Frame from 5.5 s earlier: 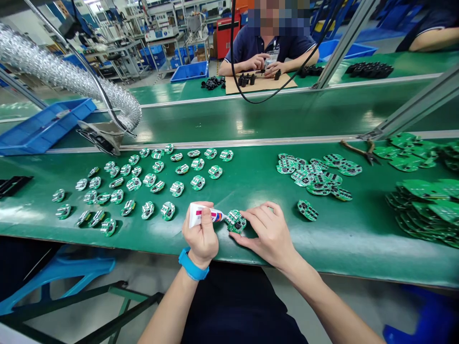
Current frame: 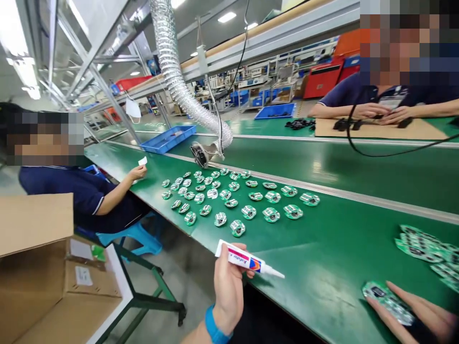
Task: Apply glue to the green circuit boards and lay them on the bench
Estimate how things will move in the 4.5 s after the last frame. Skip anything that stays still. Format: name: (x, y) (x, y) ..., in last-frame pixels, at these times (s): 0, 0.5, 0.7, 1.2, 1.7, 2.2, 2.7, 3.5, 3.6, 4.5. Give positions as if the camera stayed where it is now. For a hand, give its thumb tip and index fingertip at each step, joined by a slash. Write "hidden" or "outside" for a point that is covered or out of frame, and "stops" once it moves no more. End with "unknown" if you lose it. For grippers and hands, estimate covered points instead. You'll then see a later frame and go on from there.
white glue tube: (244, 259) (236, 252) (235, 255) (236, 249) (260, 251) (248, 251) (249, 253) (286, 262) (291, 265) (280, 255)
round green circuit board: hidden hidden hidden (301, 271) (305, 276) (340, 270) (323, 274) (318, 279) stops
left hand: (227, 244)/(244, 249) (215, 241)/(235, 242) (216, 242)/(235, 244) (223, 237)/(236, 237) (259, 242)/(264, 242) (244, 239)/(249, 240) (245, 243)/(250, 243) (285, 254)/(295, 255) (290, 259)/(301, 261) (279, 246)/(286, 249)

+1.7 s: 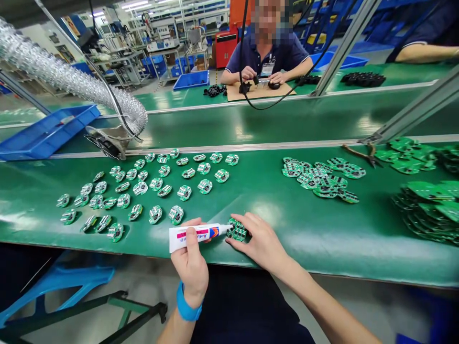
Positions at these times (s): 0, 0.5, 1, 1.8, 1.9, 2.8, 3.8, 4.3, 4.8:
white glue tube: (195, 235) (181, 243) (183, 245) (216, 234) (221, 234) (212, 228) (210, 236) (206, 230) (209, 237)
round green circuit board: (237, 229) (259, 212) (252, 221) (252, 228) stops
left hand: (190, 228)/(198, 223) (173, 235)/(182, 229) (175, 238)/(185, 232) (214, 227)/(222, 223) (219, 229)/(228, 225) (209, 221)/(217, 219) (207, 229)/(214, 227) (202, 223)/(209, 221) (206, 228)/(216, 226)
right hand: (231, 236)/(229, 217) (246, 222)/(255, 197) (247, 231)/(239, 208) (239, 234)/(245, 222) stops

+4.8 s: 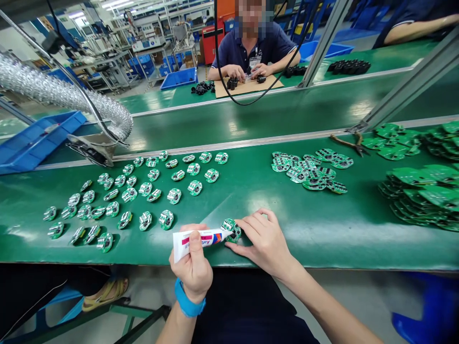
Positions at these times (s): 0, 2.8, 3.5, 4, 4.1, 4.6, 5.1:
white glue tube: (196, 242) hidden (171, 249) (188, 248) (188, 243) (194, 228) (209, 225)
round green circuit board: (231, 230) (74, 191) (73, 184) stops
round green circuit board: hidden hidden (281, 163) (260, 191) (258, 201) (252, 211) (251, 226)
left hand: (193, 233)/(204, 230) outside (161, 246)/(172, 237) (182, 236)/(188, 231) (181, 234)/(185, 229) (191, 215)/(195, 214) (210, 217)/(216, 214)
right hand: (227, 237)/(233, 224) (59, 195)/(60, 188) (278, 169)/(274, 158) (266, 199)/(253, 190) (263, 210)/(249, 194) (248, 222)/(253, 206) (250, 234)/(248, 217)

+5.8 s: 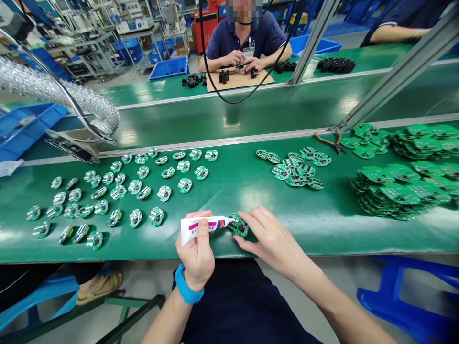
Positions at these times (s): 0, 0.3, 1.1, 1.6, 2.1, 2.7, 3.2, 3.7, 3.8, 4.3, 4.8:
white glue tube: (202, 227) (202, 228) (200, 235) (198, 238) (204, 237) (180, 237) (147, 243) (141, 242) (142, 241) (149, 238) (158, 252)
round green circuit board: (238, 226) (238, 227) (237, 227) (235, 226) (235, 227) (235, 216) (222, 169) (217, 164) stops
round green circuit board: (263, 154) (263, 154) (263, 154) (263, 154) (263, 154) (263, 154) (263, 154) (263, 154) (263, 154) (266, 152) (246, 203)
left hand: (202, 221)/(210, 216) (201, 222)/(208, 217) (200, 230)/(207, 223) (197, 230)/(206, 224) (205, 230)/(213, 223) (179, 227)/(190, 224) (142, 234)/(152, 232) (137, 232)/(148, 231) (139, 230)/(149, 228) (143, 228)/(155, 227) (154, 240)/(163, 237)
right hand: (238, 232)/(235, 216) (239, 233)/(235, 217) (238, 233)/(233, 216) (234, 235)/(233, 218) (234, 235)/(233, 218) (235, 226)/(234, 211) (221, 176)/(221, 164) (220, 170)/(221, 157) (220, 169)/(220, 157) (254, 150)/(259, 144) (255, 203)/(239, 200)

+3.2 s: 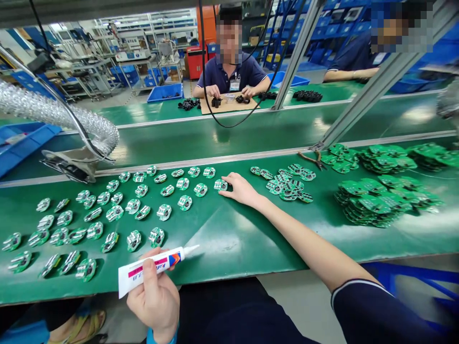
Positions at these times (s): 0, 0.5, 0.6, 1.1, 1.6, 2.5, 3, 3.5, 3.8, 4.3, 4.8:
white glue tube: (152, 268) (145, 267) (146, 265) (154, 261) (165, 276) (193, 263) (219, 264) (214, 267) (208, 266) (210, 278) (203, 274)
round green circuit board: (256, 171) (256, 171) (256, 171) (260, 169) (245, 219) (245, 243) (245, 255) (243, 257) stops
left hand: (147, 257)/(156, 254) (142, 255)/(151, 253) (143, 253)/(153, 250) (149, 250)/(159, 249) (162, 262)/(168, 259) (193, 253)/(198, 249) (219, 258)/(227, 250) (214, 259)/(221, 253) (210, 258)/(216, 252) (212, 269)/(217, 262) (204, 265)/(210, 259)
right hand: (220, 193)/(219, 180) (218, 186)/(219, 174) (219, 185)/(218, 174) (249, 168)/(253, 162) (255, 218)/(239, 215) (244, 253)/(245, 236) (243, 263)/(248, 251) (242, 266)/(247, 253) stops

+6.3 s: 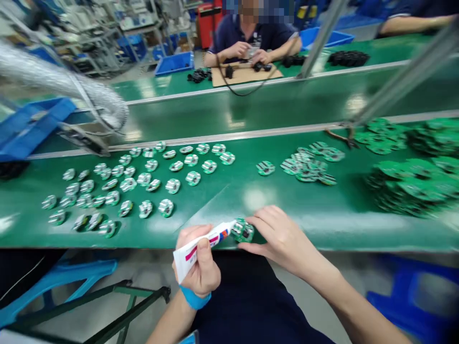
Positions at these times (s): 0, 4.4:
white glue tube: (200, 247) (198, 216)
left hand: (206, 240)/(212, 231) (194, 212)/(200, 207)
right hand: (241, 242)/(249, 227) (281, 229)/(272, 238)

